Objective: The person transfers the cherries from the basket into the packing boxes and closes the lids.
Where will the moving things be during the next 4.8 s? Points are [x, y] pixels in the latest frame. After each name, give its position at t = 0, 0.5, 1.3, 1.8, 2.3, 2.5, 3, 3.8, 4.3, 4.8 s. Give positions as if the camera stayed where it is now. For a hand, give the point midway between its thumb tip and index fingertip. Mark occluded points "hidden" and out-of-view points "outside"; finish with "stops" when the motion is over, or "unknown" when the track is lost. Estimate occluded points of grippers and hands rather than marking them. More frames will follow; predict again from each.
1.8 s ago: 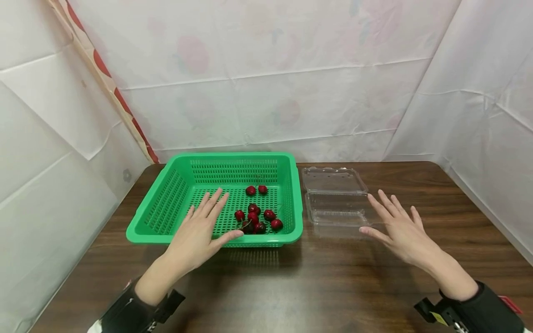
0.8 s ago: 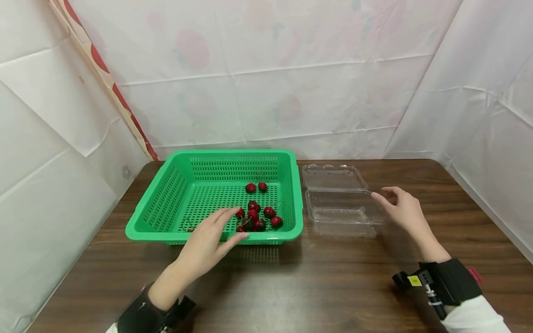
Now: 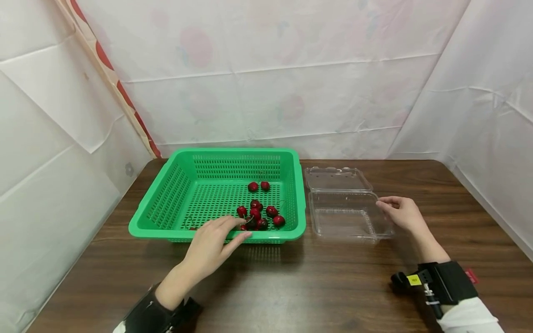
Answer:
pair of red cherries: [249, 213] [249, 213] [249, 213] [249, 213] [249, 213] [249, 213] [251, 213] [251, 212] [249, 212] [248, 201]
left hand: [241, 231] [240, 236] [241, 235] [237, 221] [237, 225] [238, 226] [237, 229] [234, 224] [226, 216] [226, 206]
right hand: [373, 201] [374, 205] [375, 211] stops

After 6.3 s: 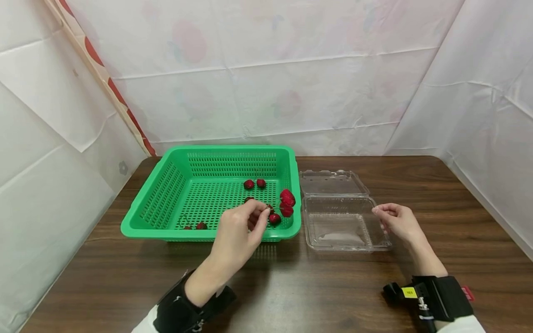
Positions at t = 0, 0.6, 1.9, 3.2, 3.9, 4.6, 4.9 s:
pair of red cherries: [287, 203] [320, 213] [338, 237] hidden [326, 238] stops
left hand: [262, 215] [298, 223] [319, 240] [327, 234] [316, 220] [254, 199] [235, 201]

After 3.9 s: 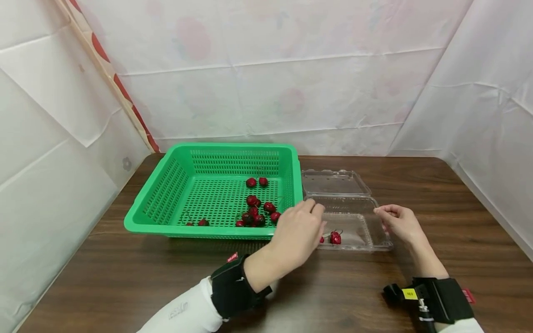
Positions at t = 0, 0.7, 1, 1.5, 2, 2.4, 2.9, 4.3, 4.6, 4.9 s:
pair of red cherries: [197, 223] [197, 223] [197, 223] [197, 223] [197, 223] [197, 223] [197, 223] [214, 208] [226, 203] [238, 203]
left hand: [317, 220] [256, 197] [237, 199] [205, 200] [188, 209] [182, 214] [183, 218] [194, 203] [205, 200] [216, 201]

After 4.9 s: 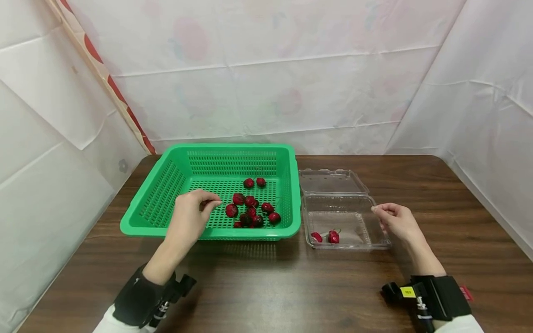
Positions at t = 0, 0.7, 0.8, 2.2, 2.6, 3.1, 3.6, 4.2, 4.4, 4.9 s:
pair of red cherries: [235, 204] [263, 211] [267, 210] [344, 230] [352, 231] stops
left hand: [213, 202] [242, 209] [244, 210] [326, 226] [335, 227] [339, 227] [344, 234] [341, 237] stops

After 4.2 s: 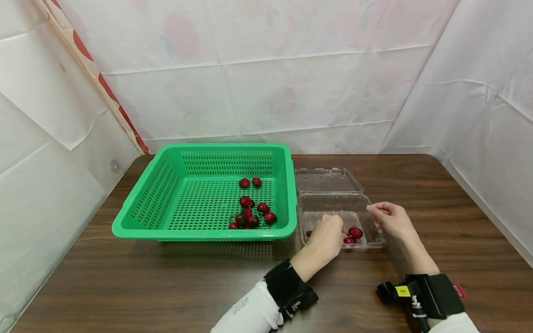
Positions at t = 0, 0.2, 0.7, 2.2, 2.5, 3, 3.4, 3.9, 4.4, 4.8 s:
left hand: [338, 236] [338, 238] [339, 238] [291, 204] [265, 204] [241, 209] [240, 218] [240, 227] [236, 224] [235, 213]

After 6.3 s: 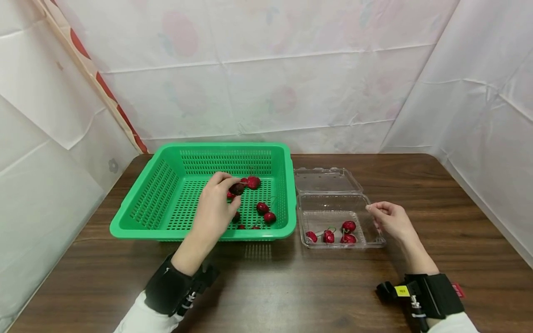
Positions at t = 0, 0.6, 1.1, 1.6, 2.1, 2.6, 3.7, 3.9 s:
dark and red cherry pair: [246, 186] [265, 195] [285, 197] [307, 204] [323, 210] [331, 217] stops
left hand: [232, 189] [253, 198] [273, 201] [297, 207] [316, 214] [322, 221] [313, 226] [313, 228]

